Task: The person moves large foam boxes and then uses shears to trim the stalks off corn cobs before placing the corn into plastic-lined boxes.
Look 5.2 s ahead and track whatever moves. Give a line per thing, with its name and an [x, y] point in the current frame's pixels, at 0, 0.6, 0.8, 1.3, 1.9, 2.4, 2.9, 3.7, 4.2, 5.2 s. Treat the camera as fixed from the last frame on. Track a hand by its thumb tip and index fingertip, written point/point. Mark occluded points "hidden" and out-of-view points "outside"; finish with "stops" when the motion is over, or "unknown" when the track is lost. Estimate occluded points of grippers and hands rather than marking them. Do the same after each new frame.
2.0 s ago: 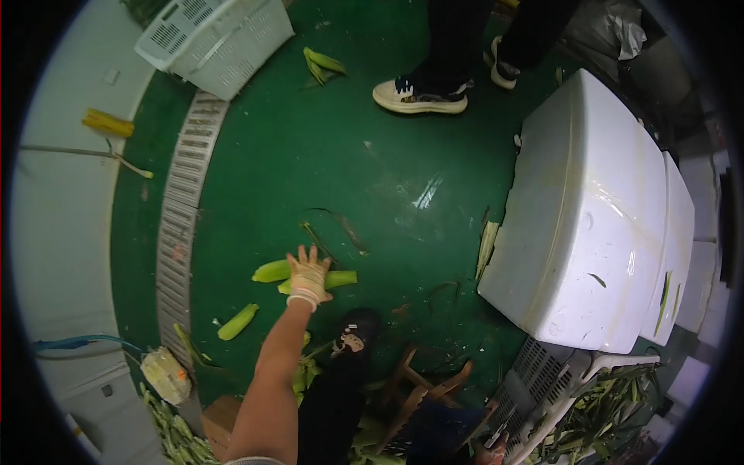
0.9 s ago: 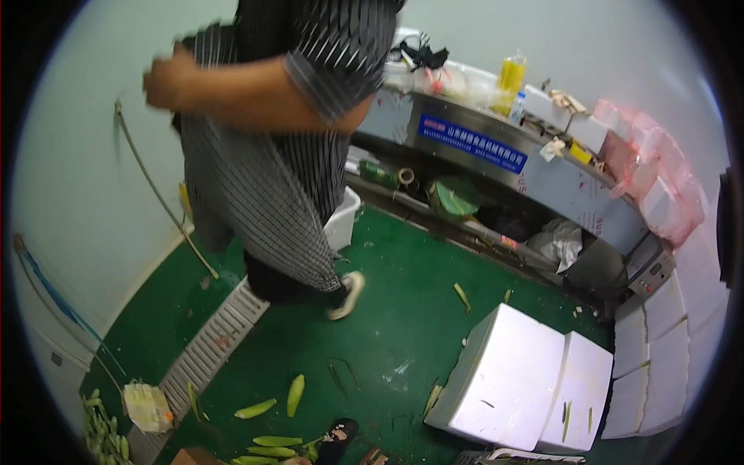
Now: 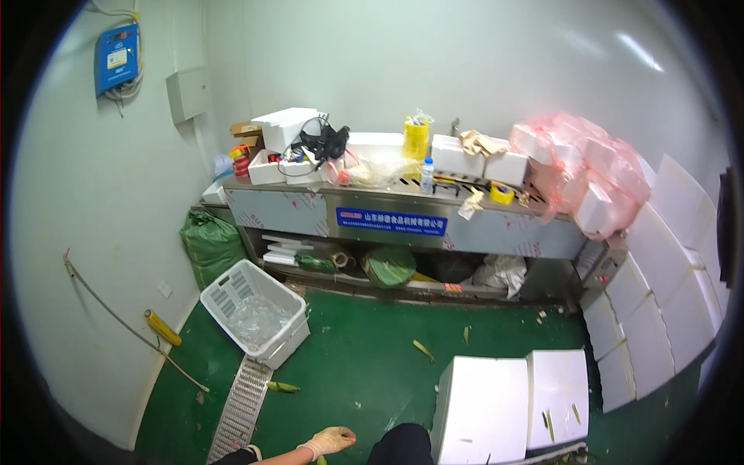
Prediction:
red-handled pruning shears: hidden [467, 295] [454, 254] [473, 182] [463, 179] [472, 185] hidden hidden hidden hidden
curved knife with wooden handle: [503, 189] [503, 189] [503, 189] [503, 189] [503, 189] [515, 195] [583, 243] [650, 319] [675, 327] hidden
left hand: [357, 438]/[355, 436] [349, 329]/[349, 331] [350, 310]/[350, 312] [374, 244]/[373, 250] [411, 235]/[410, 240] [464, 195]/[466, 197] [527, 208]/[527, 214] [649, 253]/[649, 256] [666, 258]/[667, 258] [700, 263]/[700, 261]
right hand: outside [461, 318]/[475, 308] [452, 275]/[464, 266] [479, 197]/[484, 191] [466, 195]/[469, 188] [503, 199]/[507, 201] [575, 250]/[575, 255] [640, 317]/[638, 318] [667, 324]/[666, 325] unknown

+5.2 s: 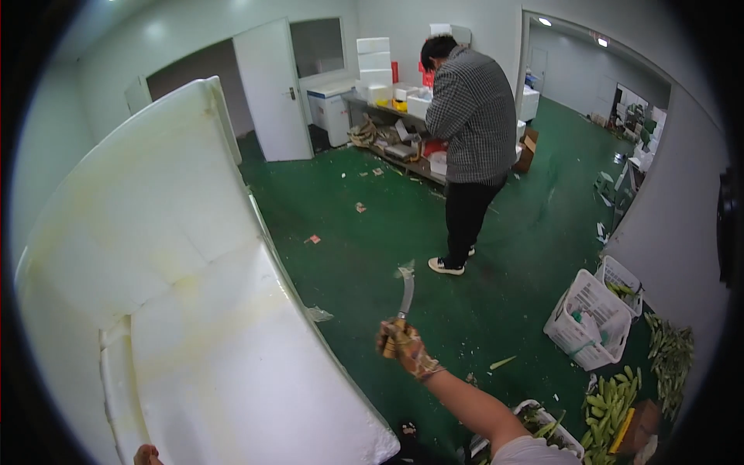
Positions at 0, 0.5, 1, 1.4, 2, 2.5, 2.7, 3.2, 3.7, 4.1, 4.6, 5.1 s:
curved knife with wooden handle: [403, 309] [365, 245] [328, 219] [274, 231] [285, 236] [324, 224] [339, 219] [425, 330] outside outside outside hidden
left hand: [151, 454]/[142, 447] [185, 346]/[179, 315] [241, 106]/[244, 84] [228, 106]/[234, 103] [223, 102]/[212, 113] [235, 108]/[204, 98] [230, 179]/[209, 165] outside [561, 408]/[561, 404] [532, 462]/[529, 459] outside outside
right hand: [386, 324]/[387, 331] [351, 258]/[349, 267] [311, 239]/[303, 248] [270, 244]/[262, 251] [292, 238]/[285, 245] [302, 221]/[295, 231] [343, 218]/[336, 227] [435, 329]/[435, 330] [445, 460]/[443, 457] [348, 462]/[347, 458] outside outside

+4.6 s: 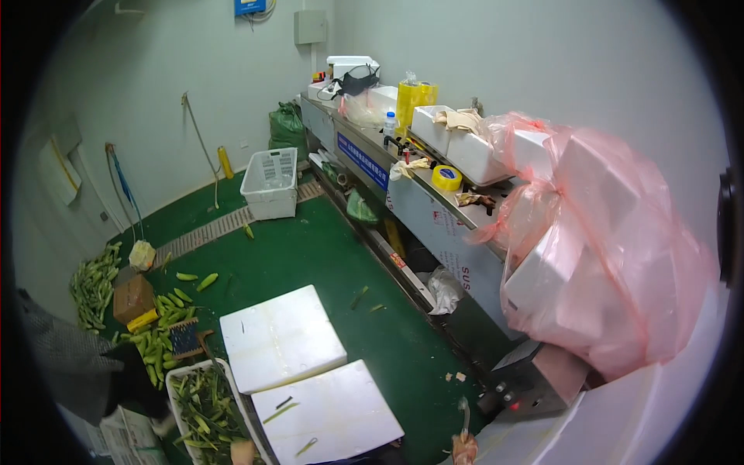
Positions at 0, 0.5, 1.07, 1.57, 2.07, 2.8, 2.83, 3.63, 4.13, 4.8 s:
curved knife with wooden handle: [465, 425] [463, 350] [452, 285] [352, 268] [237, 319] [245, 302] [245, 301] [249, 343] [275, 371] [269, 368]
white foam box with green plastic liner: [282, 341] [282, 341] [282, 341] [282, 341] [286, 338] [299, 334] [299, 333] [312, 328] stops
white foam lid: [282, 337] [282, 337] [282, 337] [282, 337] [281, 337] [291, 331] [291, 331] [303, 325] stops
taped white foam box: [325, 415] [325, 415] [331, 402] [330, 411] [313, 406] stops
left hand: [262, 436]/[263, 437] [355, 375]/[355, 379] [378, 348]/[381, 355] [382, 375]/[386, 376] [340, 368]/[346, 376] [348, 370]/[356, 373] [350, 370]/[358, 373] [286, 371]/[289, 379] [280, 367]/[286, 375] [282, 366]/[285, 374]
right hand: [466, 440]/[471, 442] [459, 361]/[466, 360] [452, 293]/[455, 293] [361, 272]/[362, 270] [246, 314]/[243, 314] [250, 305]/[251, 302] [252, 302]/[253, 299] [249, 334]/[249, 337] [275, 363]/[277, 366] [271, 359]/[270, 363]

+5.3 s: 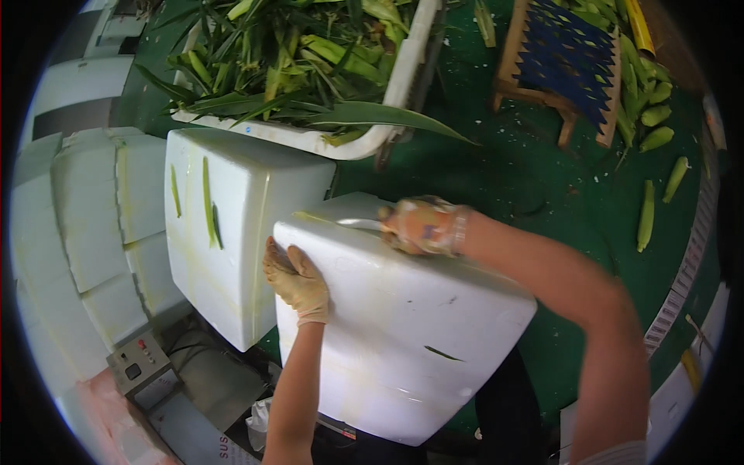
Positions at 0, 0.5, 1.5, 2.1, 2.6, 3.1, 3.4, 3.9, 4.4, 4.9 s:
curved knife with wooden handle: [374, 226] [540, 284] [457, 379] [409, 436] [429, 453] [346, 394] [332, 381] [328, 377] [450, 416] [471, 407]
left hand: [293, 250]/[272, 243] [278, 241]/[261, 234] [267, 225]/[263, 218] [301, 364]/[296, 342] outside/[295, 464] [372, 455]/[379, 447] [407, 449]/[410, 442] [410, 451]/[415, 444] [409, 454]/[416, 448] [419, 431]/[412, 424]
right hand: [391, 242]/[393, 234] [552, 302]/[554, 295] [453, 399]/[450, 390] [412, 442]/[416, 435] [425, 460]/[432, 453] [353, 405]/[356, 398] [337, 391]/[342, 380] [334, 385]/[341, 378] [447, 424]/[453, 420] [474, 409]/[470, 411]

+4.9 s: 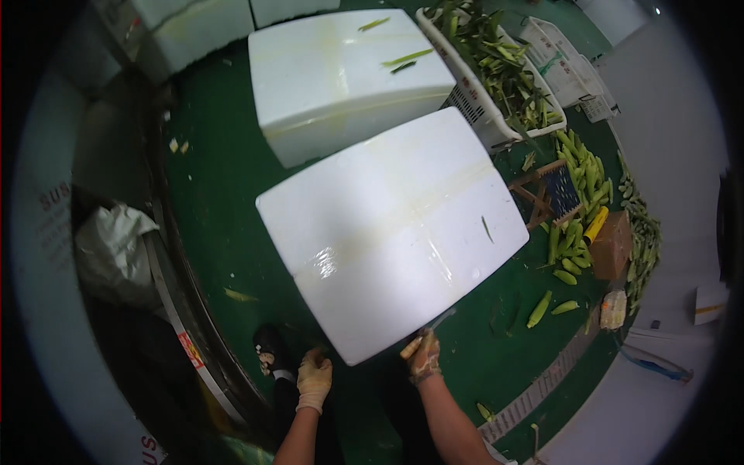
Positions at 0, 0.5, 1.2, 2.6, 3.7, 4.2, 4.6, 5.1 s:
curved knife with wooden handle: [428, 330] [399, 242] [279, 217] hidden [415, 289] [438, 111] [428, 110] [344, 131]
white foam lid: [393, 232] [357, 123] [312, 91] [281, 94] [382, 3] stops
left hand: [325, 364]/[315, 354] [230, 204]/[210, 194] [214, 122]/[202, 124] [189, 203]/[203, 211] [188, 151]/[186, 156] [294, 82]/[296, 69] [317, 65]/[324, 53] [290, 53]/[293, 46]
right hand: [431, 332]/[420, 340] [398, 266]/[394, 261] [270, 224]/[282, 224] [497, 300]/[498, 300] [387, 308]/[398, 310] [432, 113]/[423, 116] [425, 112]/[414, 110] [325, 132]/[335, 130]

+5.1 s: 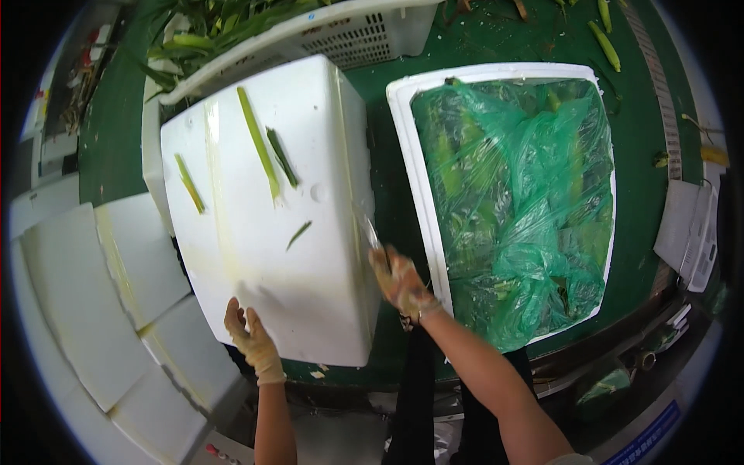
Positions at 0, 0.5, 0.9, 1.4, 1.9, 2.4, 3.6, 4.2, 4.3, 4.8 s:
curved knife with wooden handle: [374, 242] [397, 329] [388, 353] [279, 342] [253, 325] [318, 324] [301, 113] [218, 91] [220, 98] hidden
taped white foam box: [273, 215] [273, 215] [273, 215] [273, 215] [273, 215] [273, 215] [254, 232] [268, 202] [262, 204] [249, 189]
left hand: [251, 314]/[238, 305] [355, 446]/[377, 458] [380, 446]/[400, 450] [414, 423]/[432, 423] [418, 415]/[437, 417] [427, 417]/[446, 414] [227, 320]/[221, 322] [313, 357]/[337, 346] [315, 361]/[337, 347] unknown
right hand: [377, 275]/[372, 255] [400, 350]/[402, 340] [383, 359]/[382, 365] [293, 354]/[292, 345] [262, 332]/[264, 322] [330, 336]/[333, 326] [322, 144]/[326, 124] [231, 89]/[232, 83] [236, 94]/[235, 89] [256, 110]/[245, 107]

